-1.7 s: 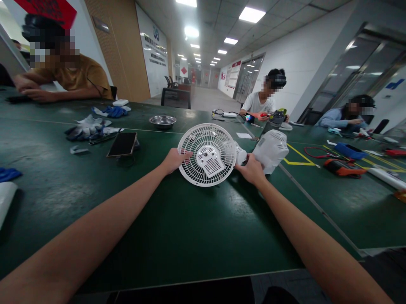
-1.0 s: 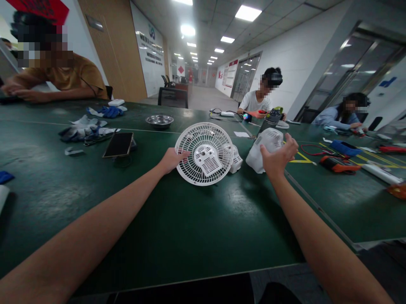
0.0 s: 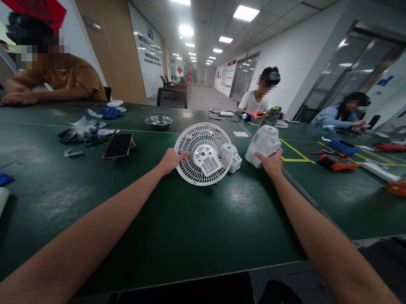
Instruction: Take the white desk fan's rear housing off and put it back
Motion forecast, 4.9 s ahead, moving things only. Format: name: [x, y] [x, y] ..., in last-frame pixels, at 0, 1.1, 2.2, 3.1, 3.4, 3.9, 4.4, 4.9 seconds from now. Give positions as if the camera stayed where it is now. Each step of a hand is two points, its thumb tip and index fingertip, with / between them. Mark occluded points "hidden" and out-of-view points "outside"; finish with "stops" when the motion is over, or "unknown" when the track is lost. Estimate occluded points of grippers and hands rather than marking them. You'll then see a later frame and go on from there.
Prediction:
white fan grille with motor: [203, 154] [203, 153] [204, 154] [205, 154] [202, 154] [199, 156] [206, 153] [199, 172]
left hand: [189, 154]/[189, 154] [189, 154]/[188, 154] [190, 153]/[189, 154] [190, 153]/[189, 154] [189, 153]/[188, 154] [179, 142]/[181, 153] [174, 139]/[186, 157] [179, 141]/[193, 155]
right hand: [255, 154]/[273, 148] [257, 157]/[271, 154] [229, 164]/[236, 147] [229, 154]/[224, 159] [220, 160]/[213, 163] [215, 163]/[209, 164] [222, 158]/[219, 158] [214, 172]/[222, 151]

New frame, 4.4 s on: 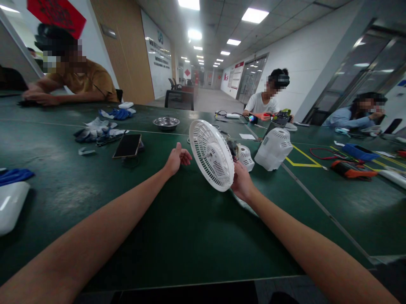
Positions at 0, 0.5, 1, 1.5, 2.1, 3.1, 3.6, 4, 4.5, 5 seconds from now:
white fan grille with motor: [211, 155] [203, 174] stops
white vented rear housing: [244, 158] [244, 158] [239, 158] [240, 158] [240, 155] [217, 154] [214, 160] stops
left hand: [180, 140]/[192, 159] [185, 142]/[198, 157] [193, 154]/[198, 157] [194, 155]/[198, 157] [194, 156]/[199, 158] [194, 156]/[199, 157] [194, 156]/[199, 156] [195, 156]/[199, 157] [195, 155]/[198, 157] [195, 155]/[197, 148]
right hand: [228, 161]/[225, 161] [219, 175]/[227, 154] [233, 163]/[237, 149] [238, 167]/[250, 151] [239, 162]/[252, 150] [220, 171]/[233, 145] [219, 175]/[227, 149] [219, 175]/[227, 149] [220, 175]/[227, 149] [218, 178]/[227, 149]

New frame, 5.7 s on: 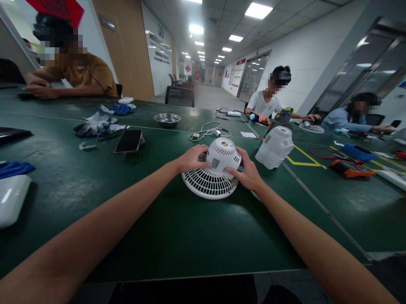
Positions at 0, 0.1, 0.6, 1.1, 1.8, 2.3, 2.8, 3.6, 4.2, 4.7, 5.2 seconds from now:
white fan grille with motor: [209, 175] [210, 175] [210, 175] [209, 176] [208, 177] [216, 173] [217, 173] [214, 169] [214, 168] [218, 155] [221, 160]
white vented rear housing: [223, 157] [223, 157] [223, 158] [223, 158] [222, 158] [224, 159] [224, 160] [224, 159] [227, 155] [236, 164] [253, 145]
left hand: [210, 167]/[214, 155] [212, 170]/[216, 156] [214, 168]/[214, 156] [215, 170]/[215, 155] [215, 172]/[216, 155] [216, 174]/[221, 142] [222, 178]/[222, 139] [196, 152]/[196, 152] [198, 161]/[199, 153] [202, 148]/[201, 153] [204, 155]/[200, 160]
right hand: [226, 169]/[233, 147] [227, 169]/[233, 147] [227, 168]/[232, 148] [227, 169]/[231, 148] [224, 172]/[230, 150] [229, 172]/[235, 143] [231, 177]/[232, 146] [229, 177]/[235, 145] [230, 172]/[239, 143] [239, 154]/[230, 157] [253, 151]/[258, 149]

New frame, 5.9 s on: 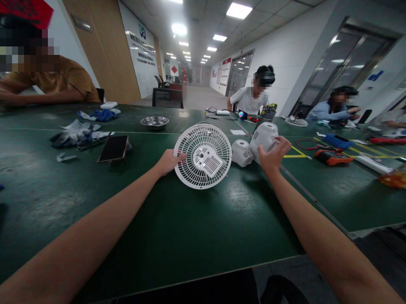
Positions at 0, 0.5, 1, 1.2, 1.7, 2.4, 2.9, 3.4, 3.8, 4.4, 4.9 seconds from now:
white vented rear housing: [242, 153] [242, 153] [242, 153] [242, 153] [242, 153] [242, 153] [254, 152] [255, 154] stops
white vented rear housing: [267, 137] [267, 136] [266, 136] [266, 136] [266, 136] [255, 127] [277, 125] [275, 129] [276, 130] [279, 129] [273, 127]
stack of white housings: [263, 143] [263, 141] [264, 140] [264, 140] [263, 141] [249, 139] [265, 138] [265, 140] [266, 142] [266, 143] [260, 144]
right hand: [261, 146]/[274, 138] [255, 153]/[271, 149] [254, 155]/[266, 152] [254, 155]/[266, 152] [257, 150]/[269, 148] [245, 147]/[255, 144] [263, 143]/[274, 141] [267, 141]/[281, 137] [270, 140]/[284, 135] [274, 139]/[288, 135] [267, 140]/[287, 131]

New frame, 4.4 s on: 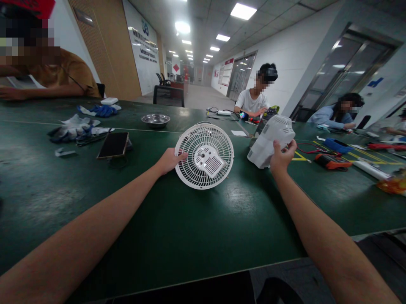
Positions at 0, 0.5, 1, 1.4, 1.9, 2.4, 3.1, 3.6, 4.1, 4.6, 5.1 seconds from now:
white vented rear housing: [281, 132] [275, 129] [240, 143] [236, 156] [235, 159] [235, 159] [235, 159] [235, 159] [237, 155] stops
left hand: [189, 154]/[188, 156] [188, 155]/[187, 156] [189, 154]/[188, 156] [189, 154]/[188, 156] [189, 155]/[188, 156] [189, 154]/[188, 156] [189, 154]/[188, 156] [189, 154]/[188, 154] [190, 153]/[188, 156] [190, 153]/[188, 155] [177, 139]/[186, 157]
right hand: [276, 141]/[290, 137] [269, 142]/[289, 133] [239, 153]/[248, 143] [231, 167]/[240, 162] [262, 147]/[284, 139] [256, 152]/[270, 149] [257, 157]/[273, 151] [242, 153]/[253, 139] [234, 160]/[240, 144] [222, 156]/[211, 167] [226, 156]/[225, 149]

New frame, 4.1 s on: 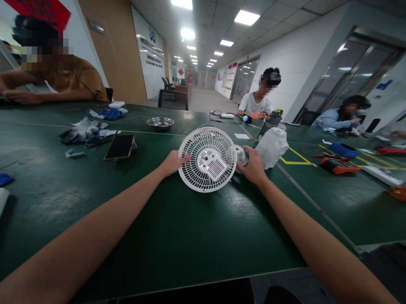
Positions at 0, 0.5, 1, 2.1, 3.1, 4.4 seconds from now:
white fan grille with motor: [207, 160] [207, 159] [211, 154] [202, 177] stops
white vented rear housing: [240, 158] [239, 156] [239, 156] [239, 156] [243, 152] [217, 160]
left hand: [193, 156]/[191, 158] [193, 156]/[191, 158] [181, 142]/[189, 159] [193, 154]/[194, 160] [192, 154]/[192, 162] [195, 156]/[196, 152]
right hand: [237, 163]/[243, 147] [225, 160]/[213, 170] [229, 159]/[228, 152] [219, 183]/[225, 159] [254, 150]/[242, 153] [222, 173]/[227, 150]

